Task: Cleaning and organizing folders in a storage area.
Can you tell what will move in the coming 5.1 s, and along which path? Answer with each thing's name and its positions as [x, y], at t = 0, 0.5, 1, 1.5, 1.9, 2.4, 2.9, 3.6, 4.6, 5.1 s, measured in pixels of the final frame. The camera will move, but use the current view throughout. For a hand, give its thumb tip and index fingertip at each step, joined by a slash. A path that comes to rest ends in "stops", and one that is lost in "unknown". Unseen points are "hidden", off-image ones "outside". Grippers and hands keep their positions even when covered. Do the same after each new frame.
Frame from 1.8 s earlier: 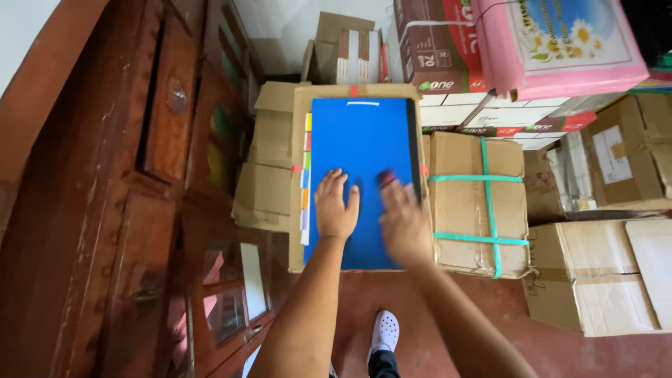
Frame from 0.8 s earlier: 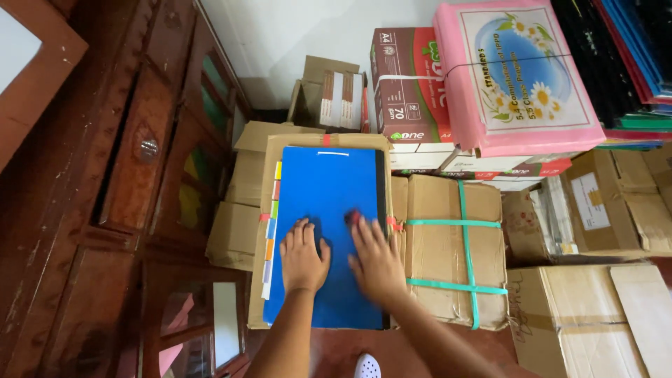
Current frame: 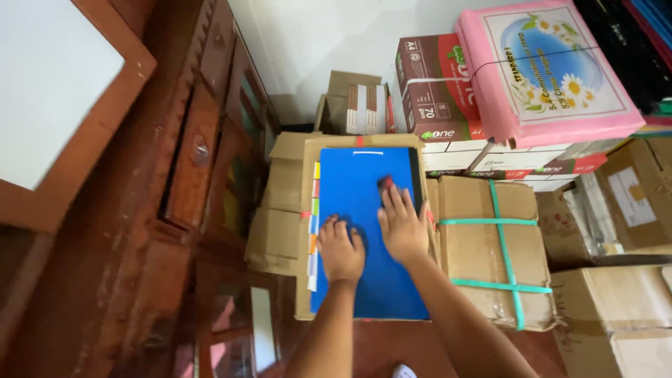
red plaid cloth: [387, 187] [427, 261] [464, 272] [455, 255] [436, 204] [425, 179] [432, 258] [443, 281] [403, 175] [406, 201]
left hand: [355, 234]/[348, 228] [362, 250]/[361, 234] [439, 254]/[414, 230] [432, 250]/[413, 237] [429, 248]/[419, 239] [427, 253]/[417, 242] [424, 237]/[416, 236] [387, 254]/[391, 239] [371, 257]/[355, 229] [366, 255]/[352, 228]
right hand: [380, 216]/[382, 195] [428, 292]/[421, 266] [470, 276]/[466, 258] [459, 259]/[454, 244] [438, 216]/[431, 202] [426, 181]/[419, 171] [434, 270]/[424, 257] [446, 304]/[438, 280] [391, 207]/[399, 181] [399, 234]/[402, 208]

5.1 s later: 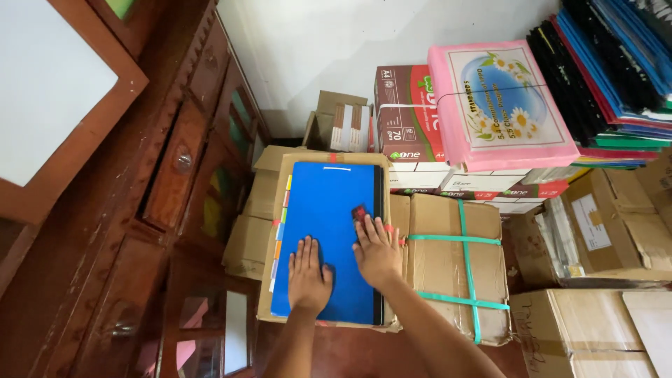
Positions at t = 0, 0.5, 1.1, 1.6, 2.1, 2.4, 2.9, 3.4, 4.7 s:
blue folder with colored tabs: [331, 238] [331, 238] [331, 238] [332, 242] [332, 241] [323, 248] [334, 253] [317, 249] [318, 236]
red plaid cloth: [361, 217] [333, 262] [319, 270] [307, 273] [312, 268] [316, 270] [352, 316] [372, 313] [350, 250]
left hand: [324, 268]/[312, 242] [325, 277]/[324, 251] [294, 276]/[285, 263] [281, 267]/[283, 265] [288, 265]/[287, 263] [298, 263]/[295, 262] [320, 284]/[317, 263] [305, 289]/[302, 263] [339, 296]/[337, 268]
right hand: [353, 248]/[358, 224] [331, 303]/[332, 269] [292, 321]/[313, 266] [289, 297]/[306, 274] [299, 308]/[307, 269] [309, 292]/[315, 267] [356, 266]/[363, 271] [398, 272]/[391, 273] [338, 259]/[337, 240]

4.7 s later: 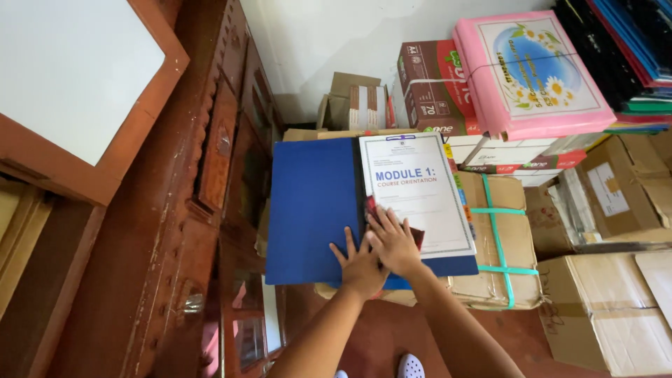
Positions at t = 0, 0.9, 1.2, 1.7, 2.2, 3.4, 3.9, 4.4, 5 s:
blue folder with colored tabs: [363, 207] [364, 206] [364, 206] [364, 206] [364, 206] [364, 206] [364, 206] [364, 206] [378, 207]
red plaid cloth: [391, 220] [388, 162] [387, 190] [378, 169] [393, 242] [362, 201] [333, 162] [314, 189] [348, 180]
left hand: [387, 263]/[380, 238] [390, 224]/[367, 188] [391, 227]/[362, 187] [377, 222]/[363, 195] [349, 222]/[346, 210] [370, 220]/[369, 218] [376, 224]/[370, 219] [344, 213]/[340, 209] [298, 212]/[283, 198]
right hand: [381, 230]/[377, 212] [375, 173]/[372, 155] [368, 202]/[367, 187] [355, 179]/[356, 165] [379, 255]/[366, 253] [362, 214]/[361, 198] [328, 174]/[328, 154] [315, 197]/[311, 178] [346, 188]/[349, 165]

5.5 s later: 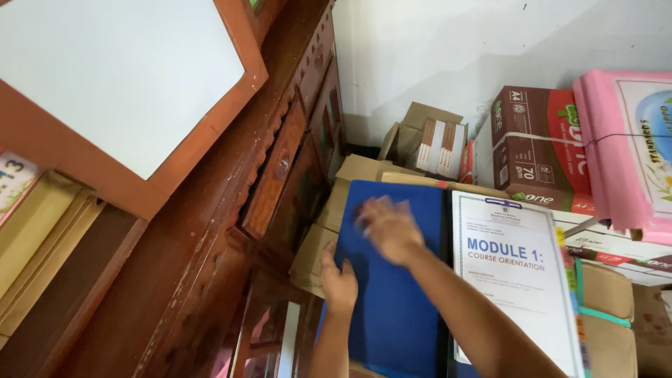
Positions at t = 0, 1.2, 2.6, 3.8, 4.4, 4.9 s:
blue folder with colored tabs: [447, 278] [443, 291] [469, 295] [442, 286] [412, 251] [416, 255]
red plaid cloth: [370, 215] [411, 323] [527, 350] [489, 350] [440, 297] [446, 281]
left hand: [344, 264]/[331, 244] [378, 346]/[371, 318] [503, 358]/[487, 316] [459, 291]/[461, 285] [382, 276]/[372, 255] [382, 278]/[359, 257]
right hand: [368, 229]/[367, 207] [406, 341]/[419, 313] [543, 328]/[561, 339] [488, 343]/[507, 325] [460, 269]/[469, 267] [435, 289]/[465, 265]

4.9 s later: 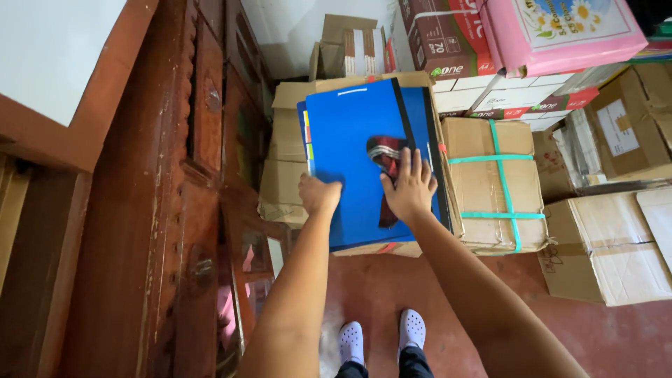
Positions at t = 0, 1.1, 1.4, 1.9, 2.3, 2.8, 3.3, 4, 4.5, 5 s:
blue folder with colored tabs: [363, 163] [435, 161] [523, 147] [617, 94] [653, 0] outside outside outside outside outside
red plaid cloth: [390, 170] [496, 166] [594, 147] outside outside outside outside outside outside outside
left hand: [337, 189]/[312, 179] [413, 185]/[365, 166] [510, 176]/[464, 153] [610, 121]/[573, 99] [639, 28]/[601, 3] outside outside outside outside outside
right hand: [382, 180]/[402, 151] [490, 181]/[511, 144] [586, 164]/[604, 128] outside outside outside outside outside outside outside

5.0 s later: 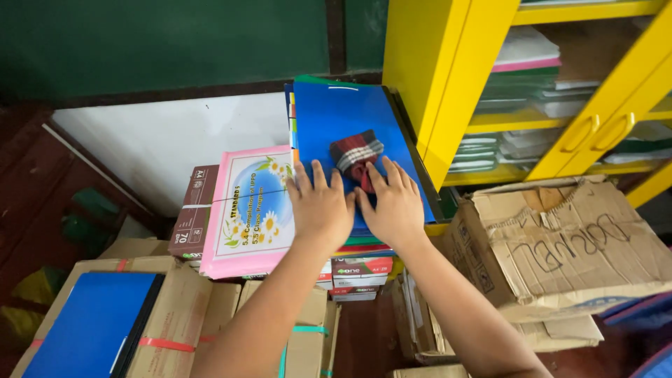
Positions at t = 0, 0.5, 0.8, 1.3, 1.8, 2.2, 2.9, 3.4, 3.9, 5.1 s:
blue folder with colored tabs: [352, 152] [362, 131] [365, 130] [361, 151] [361, 151] [361, 151] hidden hidden hidden hidden
red plaid cloth: [361, 164] [370, 143] [372, 142] [335, 180] [222, 257] [158, 311] [57, 350] [24, 369] [86, 360] [96, 353]
left hand: [352, 198]/[334, 174] [361, 170]/[350, 156] [361, 170]/[351, 153] [327, 215]/[302, 182] [218, 283]/[194, 246] [159, 332]/[131, 295] [74, 365]/[49, 330] [69, 372]/[60, 341] [75, 377]/[76, 347] outside/[68, 352]
right hand: [358, 191]/[369, 164] [368, 168]/[378, 148] [370, 165]/[379, 148] [340, 202]/[339, 181] [232, 275]/[223, 255] [169, 320]/[160, 304] [68, 364]/[61, 346] outside/[26, 366] outside/[95, 354] [83, 376]/[88, 365]

